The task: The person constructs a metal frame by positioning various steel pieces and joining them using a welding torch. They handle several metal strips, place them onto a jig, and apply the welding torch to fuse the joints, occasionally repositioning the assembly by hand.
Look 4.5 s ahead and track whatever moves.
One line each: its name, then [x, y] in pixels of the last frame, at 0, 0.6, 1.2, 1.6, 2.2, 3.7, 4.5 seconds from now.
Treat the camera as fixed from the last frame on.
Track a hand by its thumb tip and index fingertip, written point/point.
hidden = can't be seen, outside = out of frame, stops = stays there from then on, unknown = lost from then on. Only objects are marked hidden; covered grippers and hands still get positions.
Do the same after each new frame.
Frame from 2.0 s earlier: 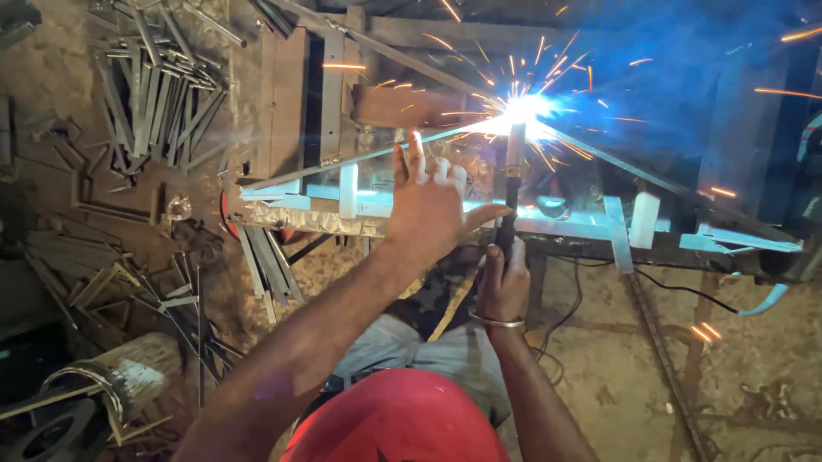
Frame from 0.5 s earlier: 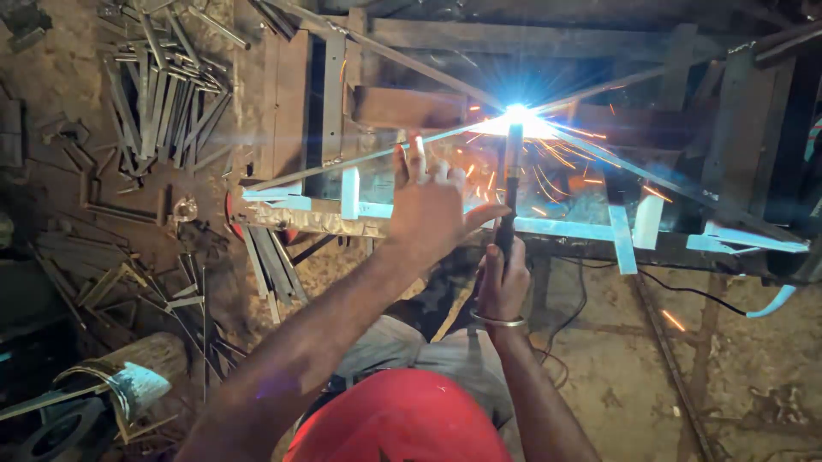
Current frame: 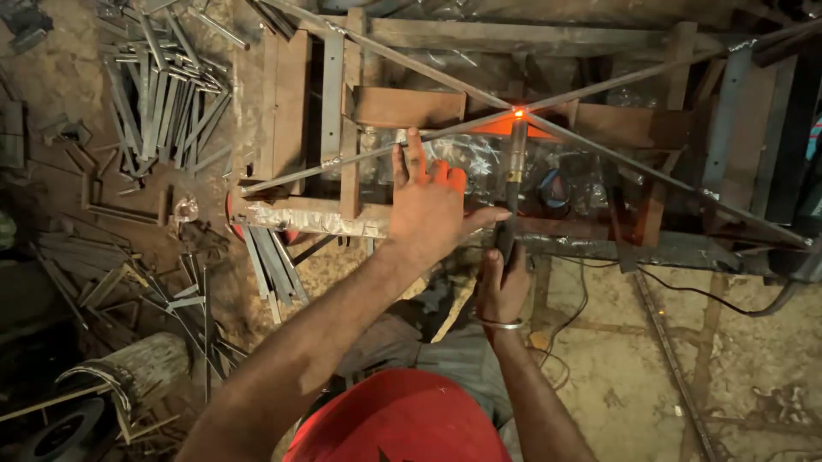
left hand: [505, 218]/[446, 174] [505, 215]/[460, 161] [505, 214]/[463, 153] [504, 214]/[460, 153] [504, 215]/[446, 181] [501, 212]/[451, 146] [500, 215]/[449, 177]

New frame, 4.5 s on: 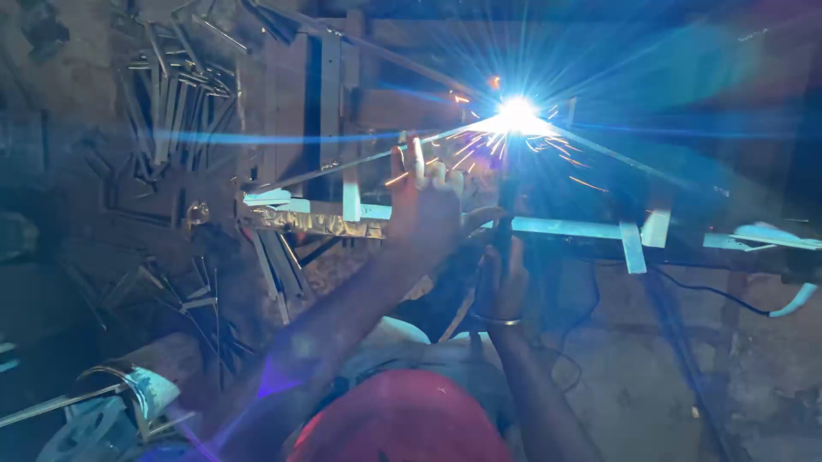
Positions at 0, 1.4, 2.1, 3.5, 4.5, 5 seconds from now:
left hand: [500, 214]/[450, 177] [500, 210]/[445, 170] [491, 210]/[443, 176] [498, 215]/[445, 170] [481, 201]/[445, 177] [508, 107]/[479, 88]

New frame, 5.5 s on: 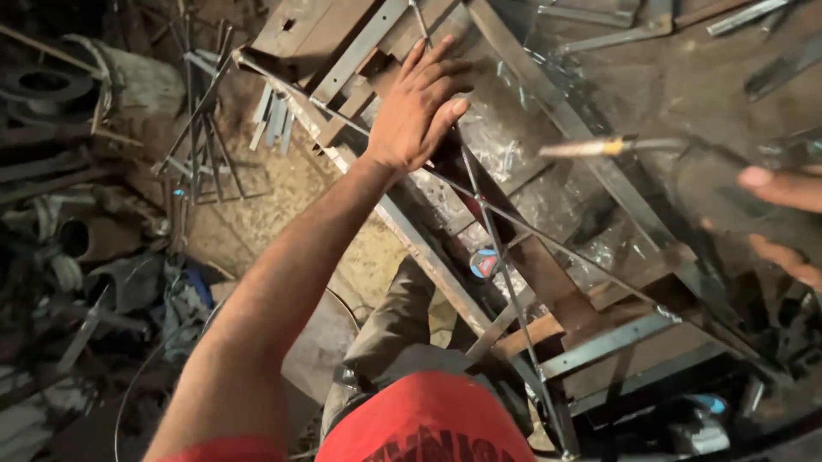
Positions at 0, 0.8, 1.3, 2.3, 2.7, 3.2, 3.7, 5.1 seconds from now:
welding torch: [719, 182] [632, 194] [630, 198] [619, 202] [614, 202] [615, 210] [615, 215] [604, 225]
left hand: [470, 108]/[471, 91] [478, 100]/[474, 82] [484, 101]/[483, 53] [478, 102]/[482, 42] [480, 102]/[482, 45] [483, 103]/[483, 46] [483, 105]/[488, 45] [480, 115]/[481, 56]
right hand: [712, 186]/[704, 235] [637, 175]/[644, 230] [641, 179]/[647, 232] [631, 182]/[628, 235] [629, 190]/[638, 246] [627, 189]/[633, 245] [622, 199]/[630, 256] [613, 212]/[619, 266]

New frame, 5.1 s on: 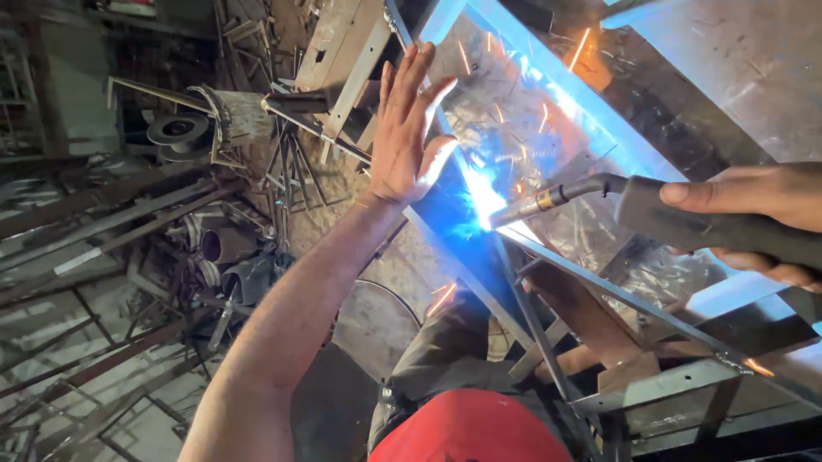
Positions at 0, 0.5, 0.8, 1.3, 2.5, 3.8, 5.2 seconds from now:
welding torch: [650, 209] [642, 209] [640, 208] [642, 211] [632, 210] stops
left hand: [462, 135]/[451, 75] [454, 137]/[449, 71] [451, 133]/[446, 70] [453, 135]/[450, 75] [445, 139]/[445, 78] [440, 137]/[435, 77] [443, 138]/[437, 76]
right hand: [654, 194]/[685, 253] [638, 196]/[678, 253] [644, 202]/[690, 259] [637, 198]/[678, 257] [627, 201]/[671, 257] [619, 200]/[660, 251] [627, 200]/[679, 258]

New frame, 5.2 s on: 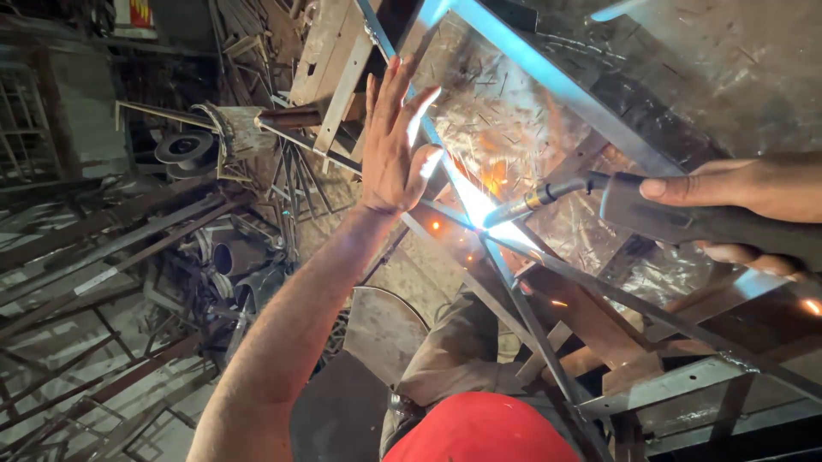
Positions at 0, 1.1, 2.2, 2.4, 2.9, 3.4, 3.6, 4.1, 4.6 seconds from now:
welding torch: [637, 205] [649, 202] outside outside outside outside stops
steel frame with crossed rods: [480, 226] [480, 226] [480, 226] [480, 226] [480, 226] [480, 226] [480, 226] [480, 226] [563, 192]
left hand: [442, 143]/[434, 84] [441, 138]/[436, 76] [557, 124]/[556, 68] [580, 126]/[585, 72] [571, 132]/[577, 74] [428, 184]/[434, 136] [290, 127]/[297, 99] [353, 151]/[357, 146] [373, 119]/[368, 110]
right hand: [633, 197]/[691, 253] [649, 199]/[695, 249] outside outside outside [722, 461]/outside outside [736, 439]/[787, 455] outside

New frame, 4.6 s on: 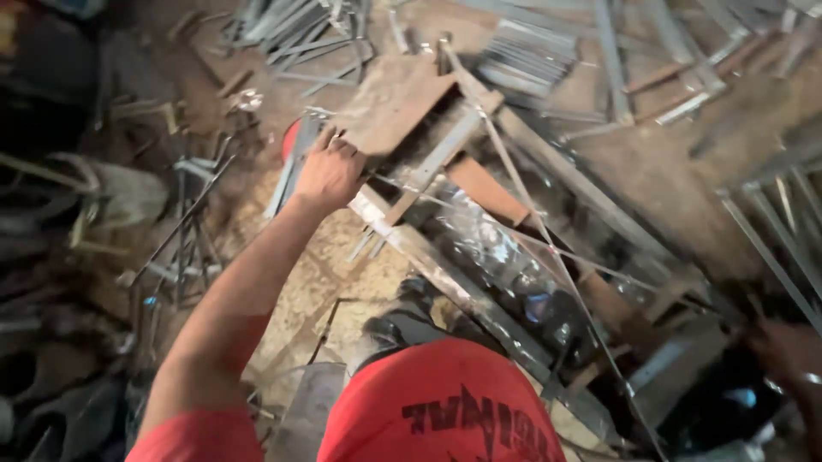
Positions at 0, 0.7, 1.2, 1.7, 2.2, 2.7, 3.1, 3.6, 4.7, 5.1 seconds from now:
steel frame with crossed rods: [552, 248] [541, 227] [553, 225] [543, 242] [553, 241] [581, 213] [588, 216] [559, 173] [551, 127] [567, 125]
left hand: [366, 177]/[359, 168] [360, 168]/[353, 160] [354, 168]/[349, 166] [364, 178]/[360, 174] [366, 177]/[357, 176] [391, 146]/[377, 145] [394, 138]/[386, 133] [372, 132]/[355, 101] [490, 193]/[474, 206] [502, 193]/[496, 200]
right hand: [750, 332]/[750, 326] [738, 304]/[734, 298] [762, 315]/[772, 303] [746, 308]/[750, 303] [751, 326]/[753, 316] [709, 341]/[732, 328] [552, 372]/[557, 371] [579, 416]/[577, 410] [560, 308]/[560, 302] [593, 343]/[605, 334]

